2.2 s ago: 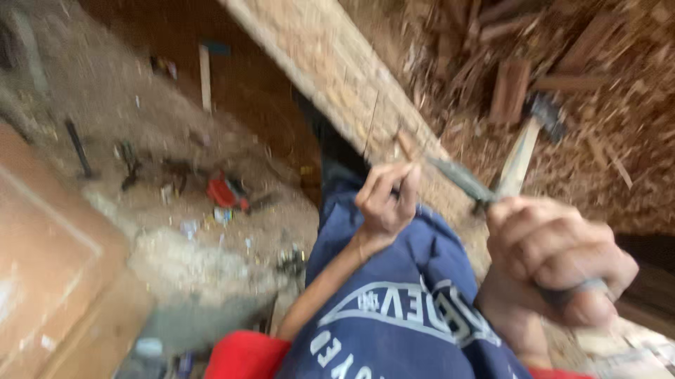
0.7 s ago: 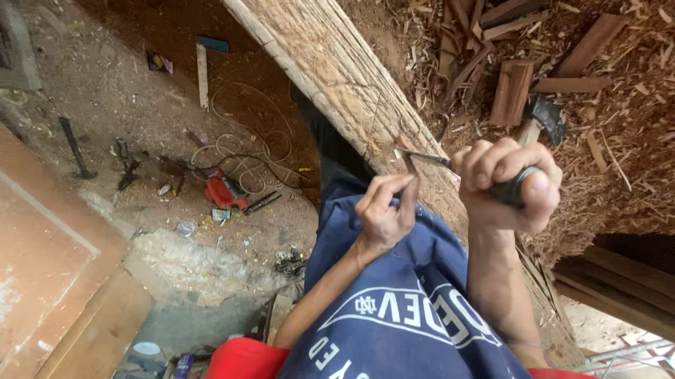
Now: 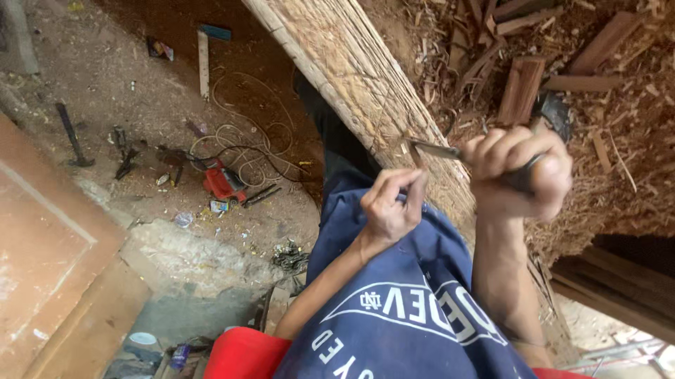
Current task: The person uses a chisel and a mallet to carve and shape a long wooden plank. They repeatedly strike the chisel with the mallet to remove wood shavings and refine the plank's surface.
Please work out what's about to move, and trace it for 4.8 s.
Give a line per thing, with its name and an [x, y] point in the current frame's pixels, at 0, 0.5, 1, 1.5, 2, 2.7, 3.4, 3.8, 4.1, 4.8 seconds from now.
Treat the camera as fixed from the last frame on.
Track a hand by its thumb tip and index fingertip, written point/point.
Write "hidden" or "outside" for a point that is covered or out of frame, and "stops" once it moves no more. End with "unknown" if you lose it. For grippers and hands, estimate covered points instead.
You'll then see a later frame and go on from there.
steel chisel with dark handle: [475, 161] [472, 167] [462, 170] [451, 172] [449, 153] [458, 183] [450, 156] [472, 199] [467, 194] [462, 178]
small wooden peg: [416, 157] [412, 163] [414, 161] [417, 159] [414, 159] [421, 167] [418, 160] [417, 160] [421, 174] [417, 160]
left hand: [424, 176]/[416, 171] [422, 177]/[416, 172] [420, 177]/[414, 173] [423, 177]/[415, 171] [420, 177]/[414, 173] [424, 183]/[423, 179] [428, 185]/[425, 179] [418, 181]/[418, 177] [419, 180]/[422, 179] [408, 183]/[410, 180]
right hand: [549, 167]/[513, 173] [532, 173]/[499, 178] [517, 180]/[487, 184] [487, 200]/[462, 192] [494, 162]/[466, 154] [488, 214]/[464, 211] [488, 175]/[460, 177] [506, 263]/[473, 247] [477, 227]/[462, 221] [489, 231]/[462, 222]

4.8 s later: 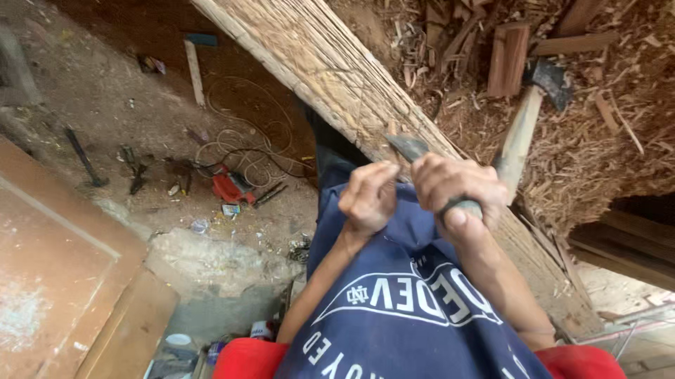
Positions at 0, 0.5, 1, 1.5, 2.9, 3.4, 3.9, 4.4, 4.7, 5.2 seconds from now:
steel chisel with dark handle: [429, 168] [425, 178] [447, 195] [449, 201] [441, 169] [424, 150] [432, 174] [457, 167] [439, 191] [434, 175]
small wooden peg: [395, 151] [393, 150] [396, 145] [400, 167] [401, 152] [401, 147] [406, 159] [400, 147] [400, 155] [405, 156]
left hand: [390, 175]/[390, 172] [395, 165]/[395, 164] [399, 169]/[398, 166] [406, 175]/[404, 172] [398, 174]/[406, 171] [397, 182]/[406, 174] [400, 174]/[407, 171] [417, 175]/[409, 169] [406, 173]/[406, 171] [403, 174]/[394, 187]
right hand: [457, 221]/[436, 212] [446, 191]/[425, 188] [482, 260]/[457, 247] [483, 256]/[454, 242] [477, 208]/[450, 205] [438, 184]/[422, 179] [453, 214]/[432, 205] [490, 204]/[465, 202] [465, 238]/[443, 229] [457, 212]/[435, 203]

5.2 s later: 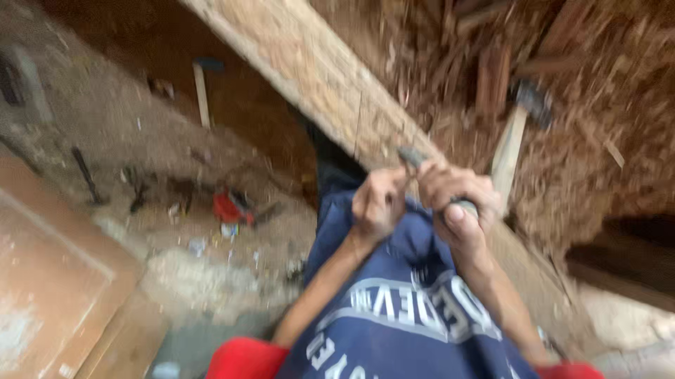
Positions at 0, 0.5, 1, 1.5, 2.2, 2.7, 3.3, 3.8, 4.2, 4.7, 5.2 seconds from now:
steel chisel with dark handle: [432, 177] [426, 176] [431, 168] [448, 200] [439, 202] [442, 202] [440, 184] [451, 185] [468, 219] [481, 234] [463, 253]
small wooden peg: [407, 164] [402, 164] [405, 161] [406, 152] [403, 164] [407, 162] [412, 169] [402, 172] [358, 99] [408, 119] hidden
left hand: [406, 181]/[397, 194] [407, 177]/[396, 184] [402, 176]/[409, 172] [396, 184]/[406, 179] [396, 185]/[405, 176] [398, 186]/[407, 180] [406, 185]/[418, 183] [390, 179]/[391, 171] [342, 121]/[339, 113] [421, 121]/[425, 105] [472, 100]/[478, 91]
right hand: [454, 210]/[434, 204] [449, 206]/[431, 203] [444, 198]/[428, 196] [477, 260]/[453, 247] [449, 254]/[434, 238] [455, 243]/[438, 234] [450, 205]/[433, 199] [467, 199]/[448, 193] [480, 226]/[476, 209] [493, 242]/[484, 220] [457, 270]/[449, 242]

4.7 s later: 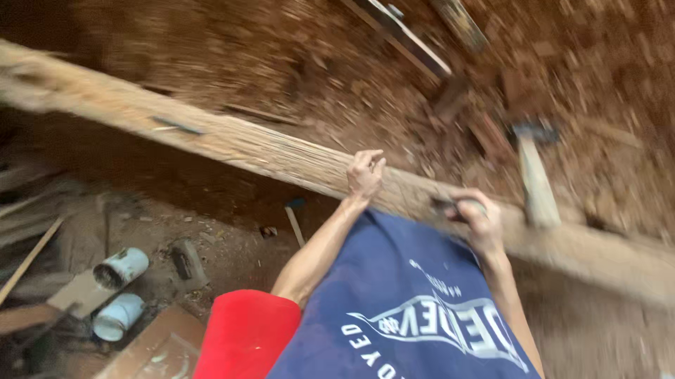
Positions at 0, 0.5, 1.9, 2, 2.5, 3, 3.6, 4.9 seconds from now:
steel chisel with dark handle: [456, 205] [441, 218] [426, 181] [428, 177] [404, 166] [386, 170] [388, 172] [391, 168]
small wooden peg: hidden hidden [406, 180] [394, 181] [382, 186] [381, 183] [377, 188] [388, 184]
left hand: [382, 160]/[380, 151] [419, 141]/[420, 135] [409, 177]/[403, 165] [390, 179]/[378, 172] [399, 197]/[388, 193] [392, 191]/[388, 188] [390, 194]/[388, 188] [396, 192]/[392, 188]
right hand: [464, 205]/[454, 196] [438, 228]/[431, 218] [415, 189]/[418, 183] [417, 182]/[421, 173] [431, 160]/[420, 162] [408, 165]/[404, 177] [407, 174]/[404, 184] [401, 157]/[398, 168]

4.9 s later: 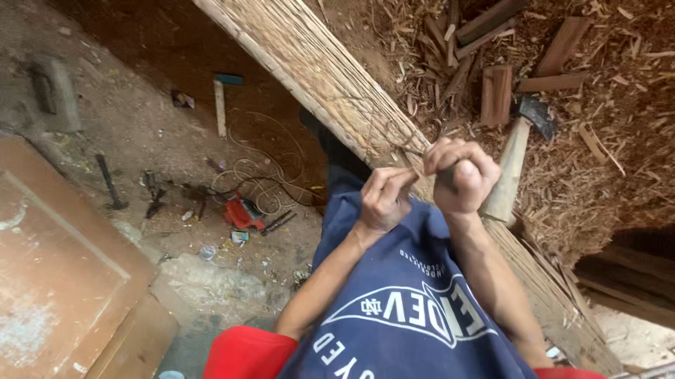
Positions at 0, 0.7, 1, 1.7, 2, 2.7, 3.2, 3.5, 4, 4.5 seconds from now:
steel chisel with dark handle: [435, 162] [450, 200] [439, 189] [447, 185] [446, 185] [460, 183] [438, 170] [439, 163] [460, 192] [443, 181]
left hand: [411, 175]/[412, 173] [416, 185]/[411, 180] [408, 183]/[409, 178] [406, 177]/[414, 170] [411, 176]/[414, 173] [409, 180]/[416, 174] [402, 179]/[414, 173] [413, 177]/[414, 174] [412, 179]/[415, 173] [406, 190]/[413, 177]
right hand: [461, 160]/[441, 164] [471, 235]/[446, 229] [465, 236]/[441, 227] [474, 223]/[451, 217] [473, 215]/[450, 210] [488, 217]/[463, 212] [454, 193]/[437, 189] [456, 177]/[439, 175] [495, 238]/[465, 226] [456, 219]/[439, 212]

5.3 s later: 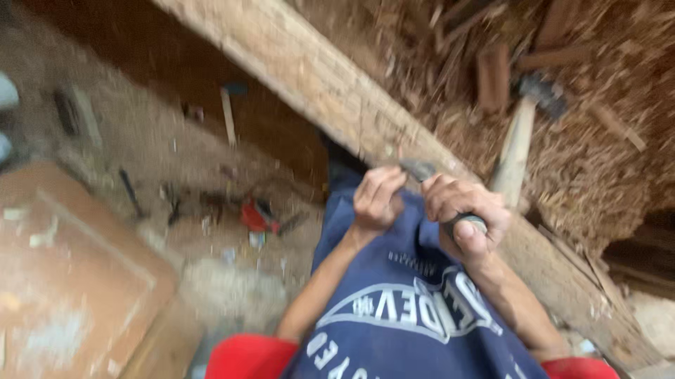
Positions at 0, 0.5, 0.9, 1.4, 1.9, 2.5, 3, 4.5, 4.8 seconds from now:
steel chisel with dark handle: [439, 189] [430, 171] [421, 170] [443, 167] [429, 183] [428, 163] [425, 171] [460, 216] [464, 222]
small wooden peg: [402, 165] [405, 168] [404, 165] [402, 164] [402, 165] [403, 163] [404, 163] outside hidden
left hand: [395, 181]/[402, 173] [394, 182]/[405, 174] [395, 185]/[403, 174] [408, 180]/[404, 176] [405, 176]/[403, 173] [404, 180]/[403, 176] [402, 180]/[406, 176] [336, 12]/outside outside
right hand: [462, 222]/[440, 213] [448, 195]/[430, 189] [447, 205]/[427, 203] [474, 180]/[454, 179] [445, 222]/[431, 217] [445, 197]/[429, 192] [429, 191]/[418, 189] [479, 214]/[470, 202] [475, 228]/[468, 215]

